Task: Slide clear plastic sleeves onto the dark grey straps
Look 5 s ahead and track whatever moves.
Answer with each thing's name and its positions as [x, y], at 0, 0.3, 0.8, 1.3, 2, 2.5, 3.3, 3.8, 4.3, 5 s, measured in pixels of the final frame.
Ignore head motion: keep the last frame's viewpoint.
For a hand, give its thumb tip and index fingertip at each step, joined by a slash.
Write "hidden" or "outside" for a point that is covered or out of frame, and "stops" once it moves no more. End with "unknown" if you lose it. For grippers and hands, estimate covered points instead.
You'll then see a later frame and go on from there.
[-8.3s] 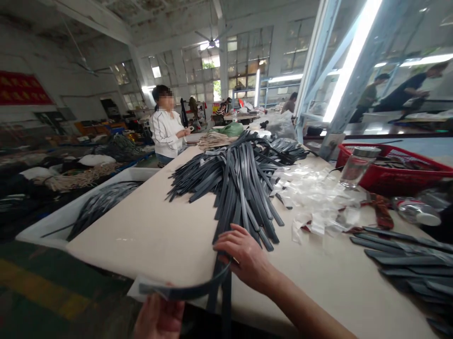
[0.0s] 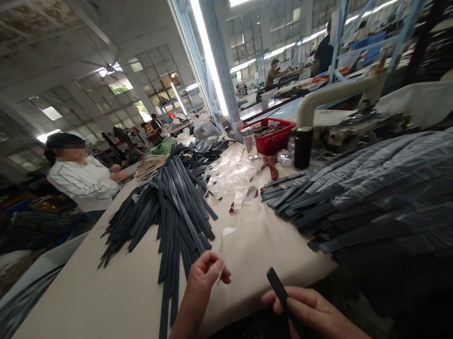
dark grey strap: [282, 294] [250, 291] [243, 280] [249, 283] [257, 281] [258, 276] [288, 306] [282, 312] [281, 306] [286, 305]
clear plastic sleeve: [223, 252] [231, 307] [240, 317] [256, 317] [266, 314] [266, 299] [253, 258] [247, 264] [241, 260] [239, 262]
left hand: [223, 258]/[221, 268] [225, 303]/[225, 316] [229, 317]/[233, 303] [254, 329]/[257, 311] outside [278, 335]/outside [258, 270]/[258, 278] [260, 277]/[262, 283] [253, 278]/[254, 277] [251, 277]/[252, 276]
right hand: [275, 290]/[262, 300] [247, 284]/[235, 293] [242, 286]/[234, 292] [252, 288]/[243, 292] [261, 284]/[251, 286] [264, 278]/[254, 279] [297, 315]/[292, 327] [287, 317]/outside [287, 315]/[296, 338] [289, 313]/[292, 334]

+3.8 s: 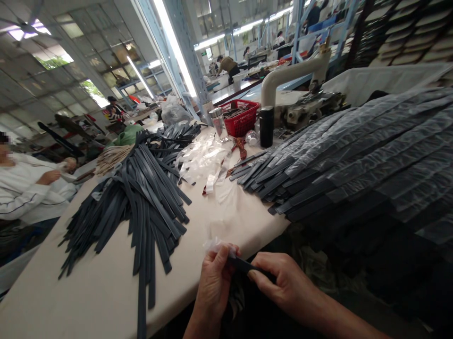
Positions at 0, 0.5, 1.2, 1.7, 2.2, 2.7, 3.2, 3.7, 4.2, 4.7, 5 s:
dark grey strap: [246, 266] [245, 262] [249, 261] [249, 261] [243, 269] [233, 279] outside outside outside outside outside
clear plastic sleeve: [216, 235] [211, 234] [210, 236] [209, 237] [207, 238] [202, 247] outside outside outside outside outside
left hand: [227, 244]/[229, 248] [221, 246]/[223, 245] [221, 246]/[222, 245] [222, 248]/[222, 247] [224, 255]/[227, 253] [214, 269]/[219, 266] outside outside outside outside outside
right hand: [249, 269]/[258, 284] [249, 268]/[256, 282] [251, 266]/[253, 280] [251, 266]/[254, 282] [248, 275]/[255, 289] [237, 292]/[241, 303] outside outside outside outside outside

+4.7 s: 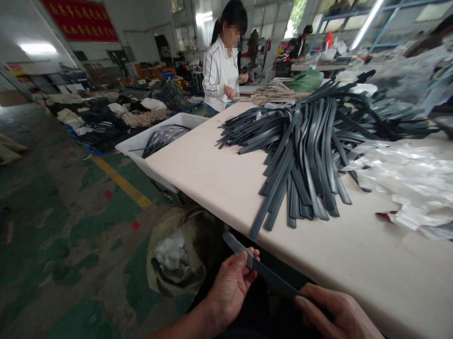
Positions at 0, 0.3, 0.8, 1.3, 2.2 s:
dark grey strap: [277, 282] [271, 273] [276, 276] [270, 273] [238, 298]
clear plastic sleeve: [231, 240] [242, 246] [251, 248] [249, 247] [211, 248]
left hand: [249, 256]/[254, 255] [263, 264]/[269, 265] [271, 267]/[277, 268] [267, 270]/[279, 273] [201, 212]/[203, 206]
right hand: [285, 294]/[296, 317] [276, 283]/[279, 298] [291, 292]/[284, 289] [280, 289]/[269, 286] [324, 295]/[300, 297]

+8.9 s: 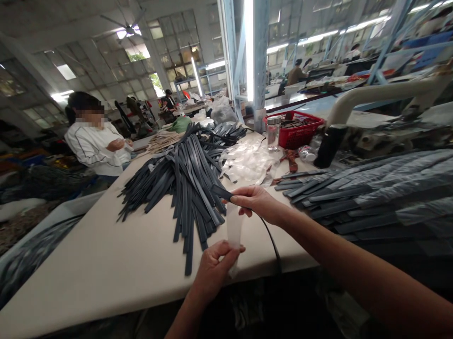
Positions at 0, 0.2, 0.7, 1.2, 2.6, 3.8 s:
dark grey strap: [263, 222] [254, 225] [258, 210] [263, 208] [293, 227] [272, 266]
clear plastic sleeve: [234, 226] [224, 221] [226, 208] [231, 224] [232, 228] [245, 223]
left hand: [238, 249]/[243, 252] [229, 235]/[232, 226] [234, 240]/[243, 238] [234, 252]/[240, 247] [240, 250]/[241, 255] [256, 245]/[253, 246]
right hand: [229, 200]/[226, 202] [217, 202]/[214, 205] [219, 179]/[215, 182] [226, 168]/[225, 171] [263, 204]/[263, 206] [277, 272]/[273, 278]

